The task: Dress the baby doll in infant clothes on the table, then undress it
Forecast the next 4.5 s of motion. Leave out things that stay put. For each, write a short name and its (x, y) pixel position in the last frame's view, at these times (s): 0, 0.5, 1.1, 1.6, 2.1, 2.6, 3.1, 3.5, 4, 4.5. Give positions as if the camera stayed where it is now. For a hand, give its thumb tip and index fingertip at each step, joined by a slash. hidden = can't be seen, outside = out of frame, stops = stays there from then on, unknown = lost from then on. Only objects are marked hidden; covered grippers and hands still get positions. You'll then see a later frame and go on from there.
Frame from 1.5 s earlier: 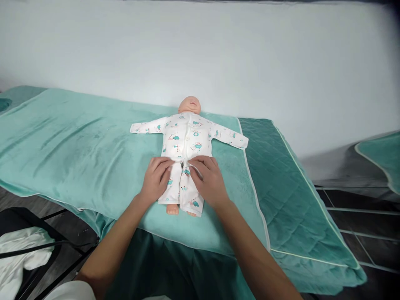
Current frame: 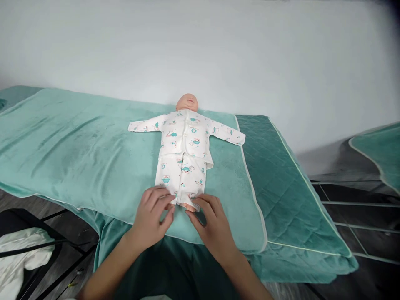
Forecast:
left hand: (167, 206)/(171, 197) (179, 205)/(186, 203) (175, 212)/(179, 206) (170, 207)/(168, 199) (167, 207)/(166, 202) (166, 208)/(166, 204) (164, 206)/(166, 197) (164, 206)/(166, 197) (165, 207)/(166, 197) (166, 206)/(165, 200)
right hand: (190, 209)/(190, 201) (199, 214)/(198, 215) (200, 218)/(196, 216) (193, 214)/(191, 206) (177, 203)/(172, 202) (179, 207)/(175, 207) (186, 207)/(182, 200) (191, 208)/(186, 201) (178, 203)/(176, 197) (181, 206)/(177, 205)

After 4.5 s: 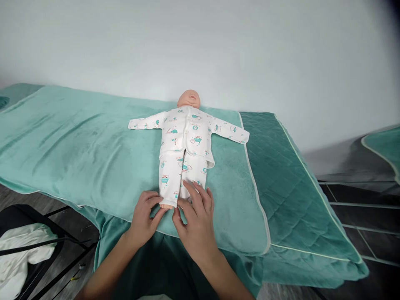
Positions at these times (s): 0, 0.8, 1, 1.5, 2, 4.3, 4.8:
left hand: (165, 206)/(164, 200) (165, 206)/(163, 200) (165, 208)/(161, 200) (165, 167)/(166, 156) (157, 145)/(160, 148) (168, 123)/(173, 126) (134, 120)/(138, 118)
right hand: (179, 206)/(176, 205) (180, 208)/(175, 205) (181, 211)/(176, 208) (194, 176)/(191, 169) (205, 152)/(203, 152) unknown

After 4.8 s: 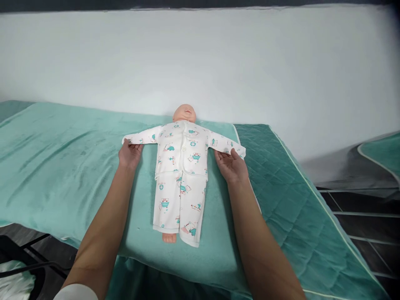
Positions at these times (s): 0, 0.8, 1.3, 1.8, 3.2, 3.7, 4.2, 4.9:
cream baby romper: (12, 278) (12, 278) (12, 278) (12, 278) hidden (5, 254) (126, 217) (241, 213)
left hand: (126, 139)/(130, 136) (127, 147)/(129, 140) (123, 153)/(116, 148) (126, 166)/(121, 160) unknown
right hand: (232, 148)/(229, 144) (232, 153)/(229, 146) (227, 158)/(221, 151) (228, 156)/(226, 152) (204, 209)/(198, 210) unknown

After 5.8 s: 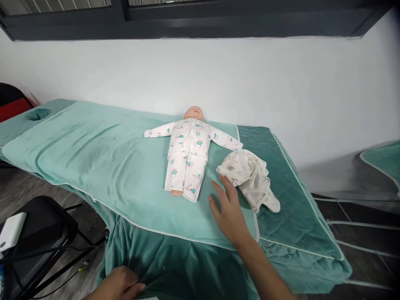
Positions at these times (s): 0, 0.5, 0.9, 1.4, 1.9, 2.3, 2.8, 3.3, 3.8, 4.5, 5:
left hand: (144, 284)/(132, 298) (144, 281)/(142, 285) (150, 275)/(147, 279) (152, 264)/(152, 268) (151, 255)/(154, 255) (151, 256)/(152, 259) (152, 279)/(147, 286) (168, 199)/(170, 204) (190, 119)/(196, 118) (191, 122)/(197, 119) (191, 125)/(196, 126)
right hand: (213, 197)/(211, 182) (159, 203)/(156, 195) (156, 191)/(154, 191) (167, 244)/(164, 249) (166, 256)/(161, 258) (166, 251)/(162, 257) (220, 281)/(224, 292) (228, 211)/(224, 216) (193, 121)/(195, 122) (196, 117)/(198, 122) (200, 123)/(201, 123)

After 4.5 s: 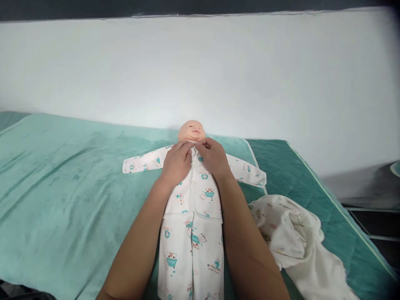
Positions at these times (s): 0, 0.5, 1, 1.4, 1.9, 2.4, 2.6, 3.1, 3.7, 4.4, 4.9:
left hand: (189, 151)/(198, 146) (191, 160)/(198, 159) (192, 166)/(196, 163) (191, 165)/(195, 164) (192, 167)/(194, 166) (193, 167)/(195, 165) (194, 167)/(196, 165) (192, 169)/(196, 167) (195, 189)/(194, 186) (194, 185)/(194, 186) (196, 185)/(192, 186)
right hand: (197, 144)/(199, 150) (204, 156)/(206, 156) (200, 171)/(196, 163) (193, 166)/(197, 165) (198, 167)/(200, 166) (198, 166)/(199, 166) (198, 167)/(197, 167) (208, 163)/(207, 162) (196, 182)/(194, 180) (198, 187)/(196, 178) (207, 183)/(205, 177)

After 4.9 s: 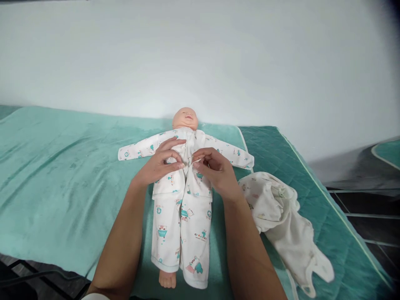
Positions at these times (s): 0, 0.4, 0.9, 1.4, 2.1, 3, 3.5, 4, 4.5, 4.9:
left hand: (184, 165)/(182, 167) (184, 158)/(180, 158) (187, 159)/(180, 154) (154, 144)/(152, 147) (162, 146)/(160, 154) (152, 146)/(151, 141) (156, 143)/(166, 134) (152, 144)/(165, 133) (152, 149)/(158, 136) (155, 147)/(165, 134)
right hand: (194, 161)/(193, 158) (199, 151)/(208, 145) (202, 152)/(206, 141) (200, 154)/(203, 142) (202, 152)/(202, 149) (208, 149)/(210, 147) (221, 145)/(221, 147) (207, 148)/(199, 135) (208, 150)/(206, 141) (203, 148)/(197, 133)

